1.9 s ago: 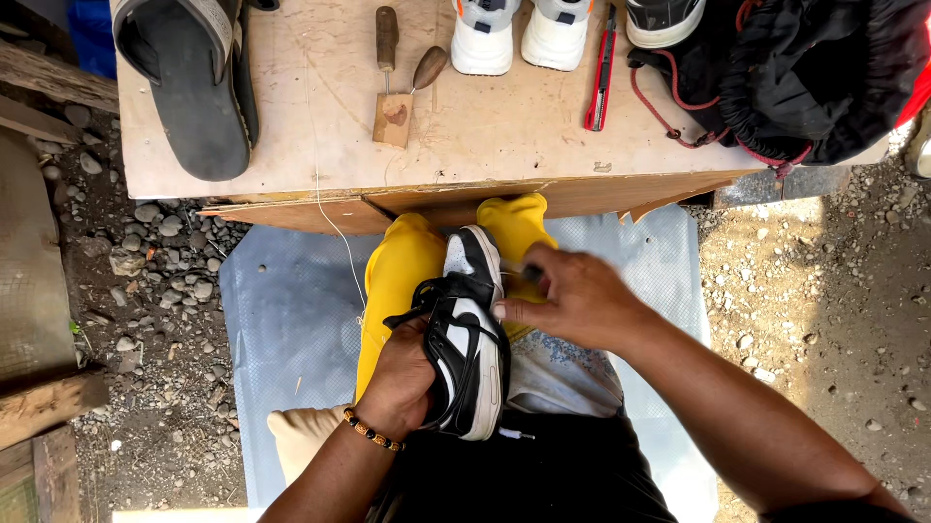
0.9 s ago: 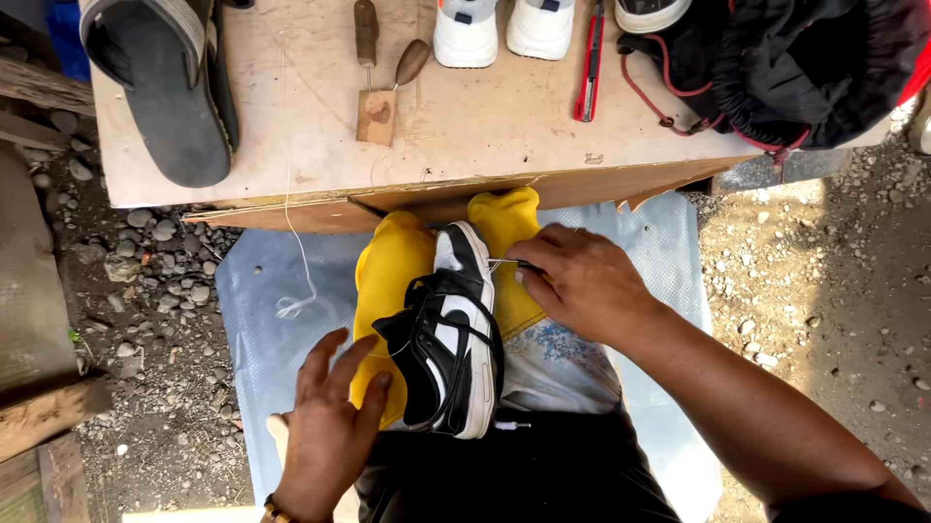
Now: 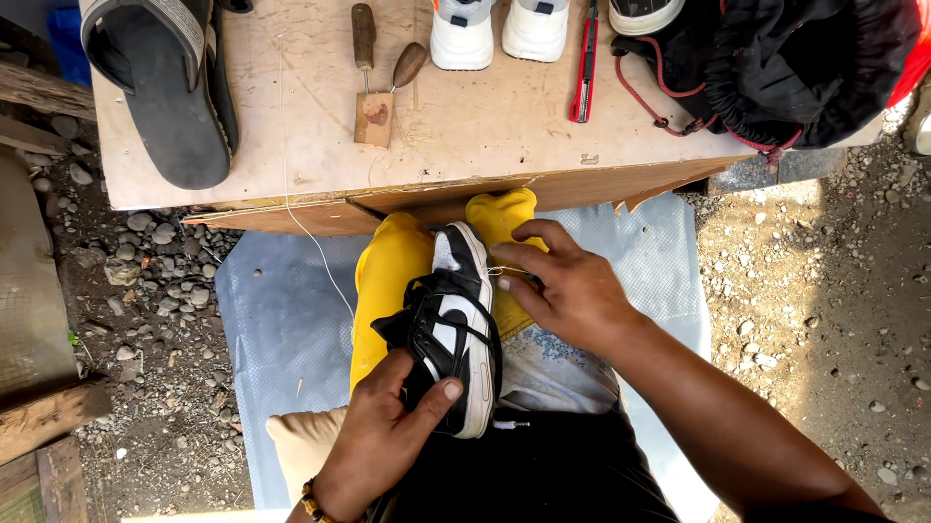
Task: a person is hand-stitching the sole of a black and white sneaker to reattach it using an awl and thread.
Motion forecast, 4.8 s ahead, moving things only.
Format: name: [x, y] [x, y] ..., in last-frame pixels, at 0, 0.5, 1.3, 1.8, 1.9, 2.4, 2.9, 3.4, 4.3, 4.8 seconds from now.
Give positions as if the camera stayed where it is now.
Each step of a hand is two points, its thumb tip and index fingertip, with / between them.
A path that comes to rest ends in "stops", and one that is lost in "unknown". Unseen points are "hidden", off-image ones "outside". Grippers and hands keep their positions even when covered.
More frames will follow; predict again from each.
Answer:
black and white sneaker: [454, 334] [457, 332] [458, 330] [415, 270] [428, 309] [457, 325] [462, 310] [452, 308] [438, 307] [442, 302]
red-handled stitching awl: [529, 276] [512, 279] [563, 281] [571, 191] [565, 179] [489, 81] stops
red utility knife: [585, 68] [585, 68] [585, 68] [585, 68] [585, 68] [585, 68] [594, 99] [477, 327] hidden hidden
white stitching thread: [329, 273] [329, 273] [349, 259] [327, 235] [327, 235] [327, 235] [449, 381] [459, 390] [453, 396] [435, 374]
left hand: [453, 383]/[445, 362] [452, 373]/[448, 346] [468, 347]/[467, 324] [424, 290]/[413, 252] [426, 321]/[419, 286] [501, 404]/[502, 354] [482, 391]/[490, 360] [486, 382]/[494, 354] [480, 382]/[486, 358] [448, 381]/[440, 358]
right hand: [506, 281]/[494, 248] [475, 297]/[502, 275] [544, 286]/[527, 266] [556, 196]/[551, 155] [553, 189]/[543, 148] [520, 94]/[510, 62] [605, 133]/[604, 127] [542, 347]/[489, 311] [491, 320]/[477, 301] [491, 319]/[477, 300]

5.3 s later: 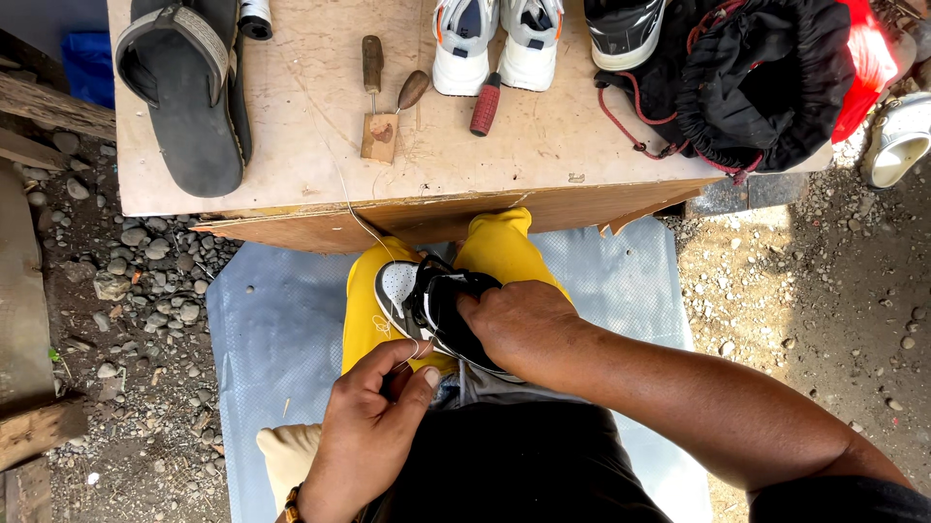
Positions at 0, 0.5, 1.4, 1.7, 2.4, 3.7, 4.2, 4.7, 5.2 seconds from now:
black and white sneaker: [441, 312] [461, 318] [451, 359] [454, 360] [453, 359] [458, 311] [458, 311] [462, 307] [448, 334]
red-handled stitching awl: [486, 106] [486, 106] [486, 106] [486, 106] [486, 106] [486, 106] [504, 189] [508, 293] [524, 285]
red utility knife: hidden [489, 313] [470, 294] [448, 314] [442, 311] [570, 118] stops
white stitching thread: [417, 346] [361, 383] [346, 300] [344, 316] [340, 320] [293, 276] [338, 398] [338, 273] [364, 366]
left hand: [430, 372]/[431, 352] [438, 318]/[413, 268] [421, 288]/[423, 287] [408, 273]/[407, 286] [409, 280]/[408, 295] [317, 217]/[301, 196] [420, 325]/[405, 317] [401, 253]/[392, 242] [444, 351]/[417, 373]
right hand: [488, 328]/[472, 309] [542, 342]/[487, 308] [507, 315]/[487, 276] [499, 322]/[469, 303] [482, 318]/[452, 303] [507, 152]/[509, 116] [504, 206]/[494, 154] [497, 324]/[499, 283] [522, 293]/[513, 290]

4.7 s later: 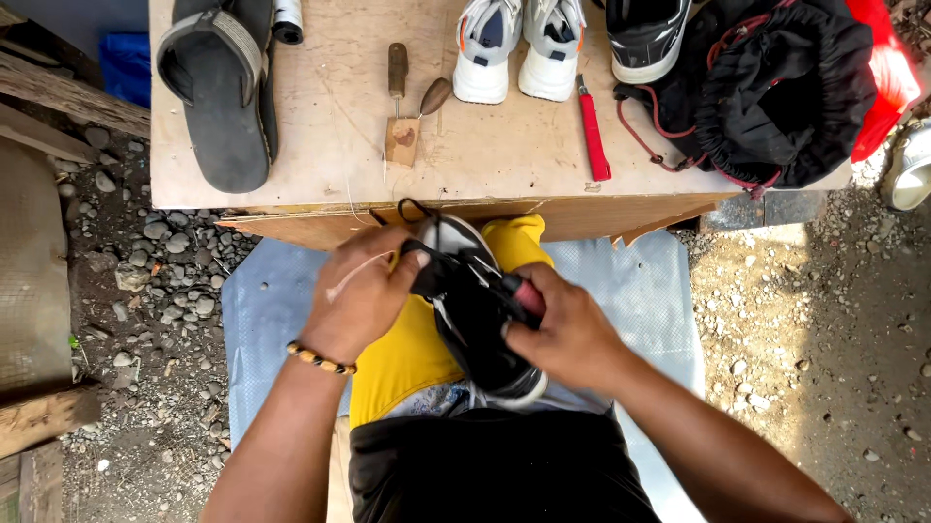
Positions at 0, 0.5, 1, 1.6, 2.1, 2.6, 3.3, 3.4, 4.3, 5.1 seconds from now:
black and white sneaker: [477, 309] [463, 335] [460, 379] [452, 384] [452, 383] [453, 384] [456, 386] [456, 385] [448, 365] [463, 345]
red-handled stitching awl: [524, 296] [539, 289] [567, 327] [550, 343] [549, 345] [545, 342] [533, 335] [530, 335] [507, 290] [534, 258]
white stitching thread: [356, 272] [379, 363] [355, 216] [355, 216] [355, 216] [355, 216] [355, 216] [355, 216] [355, 216] [447, 311]
left hand: [419, 254]/[411, 242] [458, 351]/[431, 373] [462, 405]/[475, 382] [437, 384]/[463, 368] [437, 387]/[464, 369] [439, 389]/[466, 363] [453, 395]/[473, 372] [450, 395]/[472, 374] [448, 334]/[464, 333] [461, 311]/[471, 249]
right hand: [512, 328]/[514, 287] [536, 298]/[528, 295] [551, 338]/[530, 310] [536, 354]/[514, 324] [536, 358]/[511, 326] [538, 347]/[511, 327] [533, 345]/[533, 345] [527, 341]/[538, 345] [501, 306]/[503, 299] [471, 309]/[475, 317]

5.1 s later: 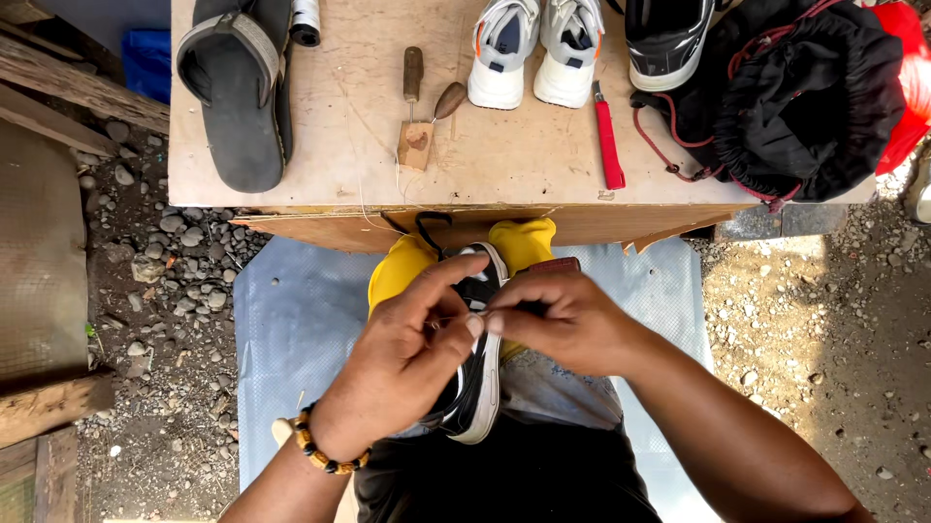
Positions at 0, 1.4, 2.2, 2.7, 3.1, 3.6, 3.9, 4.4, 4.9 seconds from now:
red-handled stitching awl: [550, 272] [540, 302] [537, 303] [546, 291] [573, 296] [556, 305] [555, 308] [521, 295] [545, 291]
white stitching thread: [458, 320] [386, 300] [386, 308] [384, 300] [381, 303] [381, 305] [381, 307] [385, 312] [432, 389]
left hand: [474, 322]/[486, 260] [479, 363]/[470, 363] [477, 352]/[478, 352] [472, 342]/[476, 345] [460, 344]/[466, 335] [476, 350]/[482, 344] [478, 353]/[487, 349] [480, 352]/[489, 353] [471, 383]/[477, 370]
right hand: [484, 320]/[487, 328] [523, 310]/[553, 304] [524, 311]/[545, 304] [511, 303]/[560, 290] [541, 314]/[570, 327] [541, 304]/[515, 283] [541, 307]/[516, 290] [516, 307]/[507, 296] [477, 372]/[424, 319]

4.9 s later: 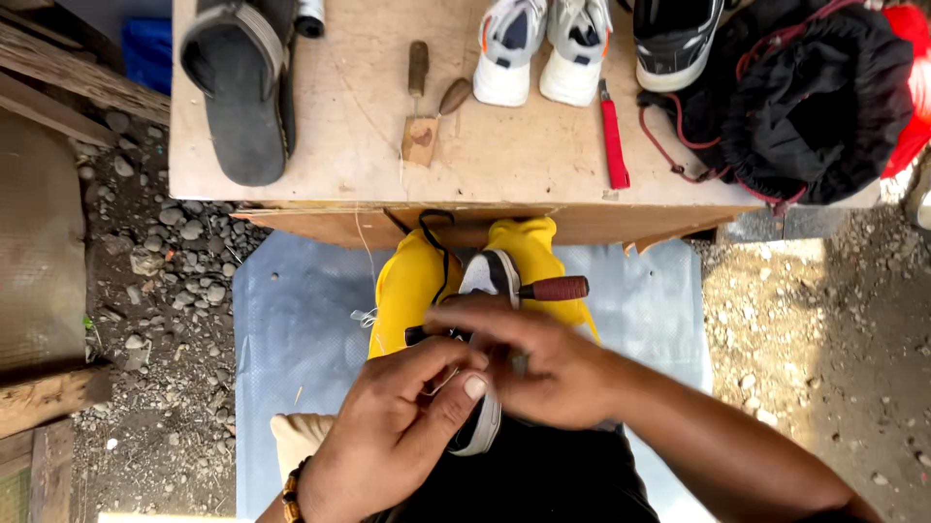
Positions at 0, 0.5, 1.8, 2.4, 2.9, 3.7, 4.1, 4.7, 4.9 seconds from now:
black and white sneaker: [477, 341] [477, 341] [476, 361] [471, 355] [461, 351] [474, 348] [471, 350] stops
red-handled stitching awl: [556, 289] [556, 289] [531, 300] [552, 283] [724, 229] [567, 304] [556, 313] [530, 302] [519, 298]
white stitching thread: [436, 386] [467, 329] [396, 315] [397, 306] [594, 253] [395, 276] stops
left hand: [477, 380]/[483, 367] [391, 348]/[396, 330] [486, 347]/[485, 325] [476, 343]/[478, 331] [459, 338]/[461, 323] [457, 352]/[480, 342] [471, 381]/[479, 352] stops
right hand: [483, 370]/[430, 316] [572, 281]/[562, 286] [519, 315]/[546, 299] [512, 307]/[566, 281] [748, 202]/[713, 233] [553, 312]/[534, 290] [542, 319]/[520, 295] [533, 310]/[520, 310] [525, 307]/[521, 306]

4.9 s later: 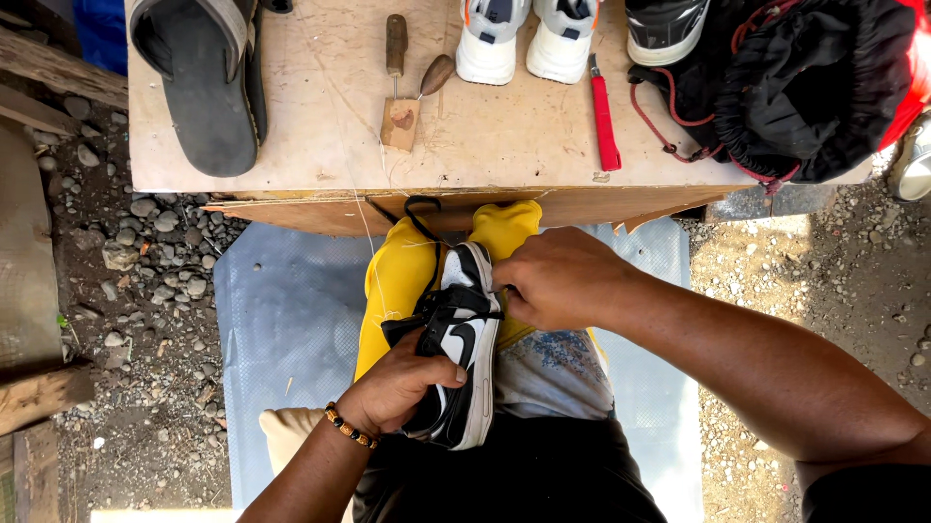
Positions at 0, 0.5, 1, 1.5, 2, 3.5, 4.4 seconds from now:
red-handled stitching awl: [509, 289] [520, 287] [515, 286] [514, 288] [539, 276] [546, 282] [603, 300]
white stitching thread: [375, 269] [377, 260] [400, 358] [362, 262] [358, 255] [339, 283] [527, 270]
left hand: [460, 376]/[467, 344] [432, 381]/[424, 344] [336, 418]/[361, 399] [462, 339]/[462, 334] [462, 333]/[467, 323] [364, 374]/[348, 402] [464, 384]/[458, 357]
right hand: [516, 298]/[511, 296] [514, 303]/[515, 281] [512, 296]/[533, 289] [507, 300]/[530, 288] [499, 303]/[555, 273] [524, 290]/[514, 271] [606, 286]/[585, 277]

